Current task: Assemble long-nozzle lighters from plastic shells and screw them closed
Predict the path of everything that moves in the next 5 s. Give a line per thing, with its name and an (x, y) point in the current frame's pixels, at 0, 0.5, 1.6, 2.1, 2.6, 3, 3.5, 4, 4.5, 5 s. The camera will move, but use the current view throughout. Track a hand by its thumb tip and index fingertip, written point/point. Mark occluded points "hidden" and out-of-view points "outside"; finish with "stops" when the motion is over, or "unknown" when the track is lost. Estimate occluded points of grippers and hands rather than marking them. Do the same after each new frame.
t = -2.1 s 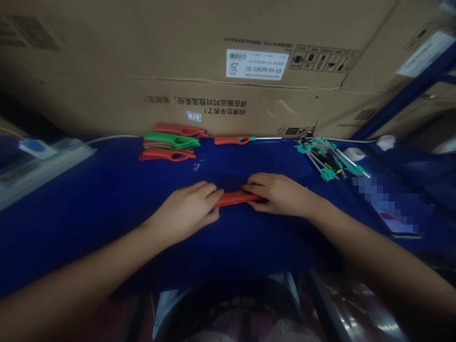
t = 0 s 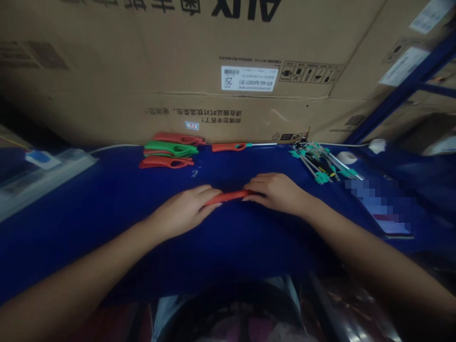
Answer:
red long-nozzle lighter: (237, 195) (229, 178) (238, 194) (242, 194) (241, 196) (243, 197) (245, 200) stops
black and yellow screwdriver: (328, 170) (328, 170) (328, 170) (328, 170) (312, 154) (296, 139) (225, 162) (240, 157) (240, 168) (240, 170)
left hand: (219, 204)/(223, 196) (208, 189)/(212, 183) (219, 204)/(221, 197) (218, 203)/(221, 191) (217, 205)/(222, 195) (219, 207)/(224, 196) (221, 211)/(230, 199) (226, 218)/(234, 202) (222, 203)/(223, 199) (222, 206)/(224, 206)
right hand: (245, 199)/(245, 193) (270, 176)/(264, 168) (249, 194)/(245, 195) (271, 173)/(271, 170) unknown

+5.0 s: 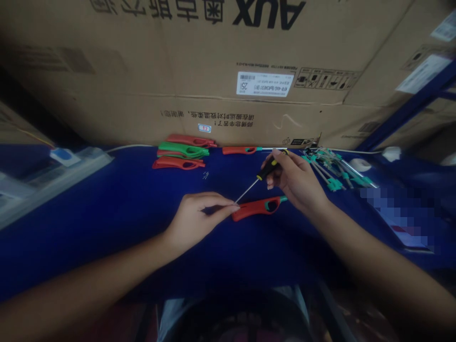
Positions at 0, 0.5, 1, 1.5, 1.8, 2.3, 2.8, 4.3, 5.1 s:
red long-nozzle lighter: (264, 206) (264, 206) (257, 207) (255, 208) (255, 208) (255, 208) (255, 208) (261, 207) (265, 206)
black and yellow screwdriver: (263, 174) (267, 180) (266, 180) (262, 184) (264, 184) (265, 185) (262, 185) (268, 184) (266, 179)
left hand: (237, 208)/(238, 208) (239, 212)/(239, 214) (245, 226)/(243, 208) (239, 222)/(243, 205) (239, 221)/(244, 204) (239, 222)/(244, 205) (240, 221)/(242, 206) (243, 220)/(243, 208) (249, 219)/(253, 206)
right hand: (272, 148)/(270, 161) (275, 165)/(271, 161) (256, 194)/(268, 160) (251, 196)/(258, 165) (251, 197)/(257, 165) (252, 197)/(258, 164) (249, 198)/(253, 163) (245, 189)/(237, 159) (261, 177)/(246, 153)

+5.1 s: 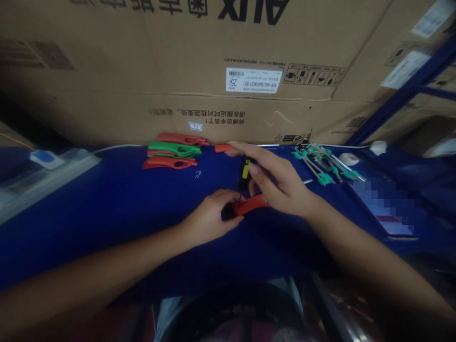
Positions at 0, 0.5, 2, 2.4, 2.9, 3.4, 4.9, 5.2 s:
black and yellow screwdriver: (244, 176) (251, 178) (245, 180) (246, 184) stops
right hand: (249, 174)/(233, 151) (243, 184)/(235, 162) (250, 175)/(230, 162) (251, 178)/(232, 169) (249, 176)/(238, 158) (249, 182)/(234, 171) (255, 179)/(234, 167) (252, 181)/(232, 168)

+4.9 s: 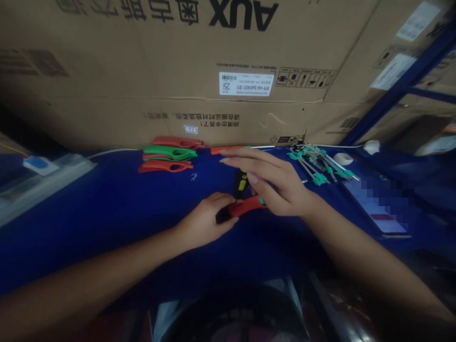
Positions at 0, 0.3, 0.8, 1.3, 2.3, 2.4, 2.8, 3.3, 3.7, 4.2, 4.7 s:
right hand: (246, 182)/(226, 170) (243, 183)/(224, 170) (234, 193)/(224, 170) (243, 188)/(222, 178) (242, 185)/(220, 163) (242, 184)/(220, 162) (242, 185)/(223, 170) (237, 189)/(227, 173) (239, 185)/(223, 173) (240, 188)/(219, 174) (238, 183)/(230, 171)

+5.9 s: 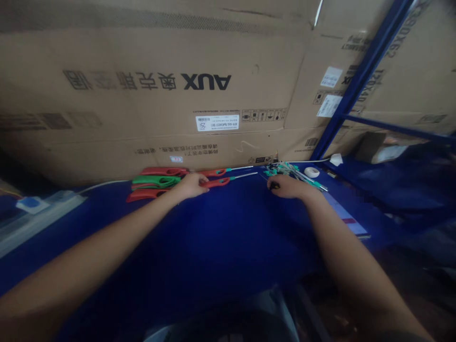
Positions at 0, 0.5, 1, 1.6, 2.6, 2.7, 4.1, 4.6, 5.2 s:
black and yellow screwdriver: (274, 184) (268, 184) (267, 182) hidden hidden hidden hidden (263, 183) (263, 183)
green plastic shell half: (157, 180) (157, 180) (157, 180) (136, 180) (158, 204) (157, 206) (179, 197) (212, 219) (214, 209)
left hand: (210, 189)/(210, 183) (209, 178)/(207, 173) (208, 181)/(209, 176) (179, 176)/(179, 172) (181, 178)/(181, 175) (179, 176)/(180, 173) (177, 209)/(176, 198) (209, 226)/(216, 212) (205, 223)/(208, 208)
right hand: (276, 191)/(268, 190) (269, 190)/(263, 185) (265, 184)/(261, 179) (256, 187)/(252, 177) (250, 190)/(246, 187) (250, 190)/(245, 187) (243, 191)/(235, 184) (230, 226)/(231, 222) (235, 196)/(238, 200)

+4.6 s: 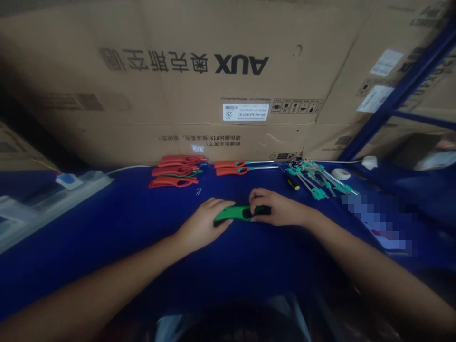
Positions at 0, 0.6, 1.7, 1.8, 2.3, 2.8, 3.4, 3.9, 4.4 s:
green plastic shell half: (235, 213) (237, 202) (238, 208) (238, 208) (238, 204) (236, 204) (233, 204) (241, 201) (241, 201)
green plastic shell half: hidden (238, 208) (241, 223) (241, 223) (239, 219) stops
metal nozzle with wires: hidden hidden hidden hidden (299, 167) (300, 168) (292, 163) (257, 202) (256, 205)
left hand: (230, 219)/(238, 206) (225, 216)/(229, 201) (226, 219)/(230, 216) (226, 217)/(230, 215) (224, 216)/(230, 213) (221, 216)/(226, 214) (218, 217)/(221, 214) (231, 218)/(236, 197) (228, 216)/(236, 204)
right hand: (252, 221)/(253, 218) (260, 192)/(262, 196) (256, 217)/(253, 215) (255, 216)/(252, 215) (294, 175)/(293, 177) (303, 178)/(306, 180) (290, 166)/(292, 169) (263, 204)/(263, 208) (265, 210)/(263, 207)

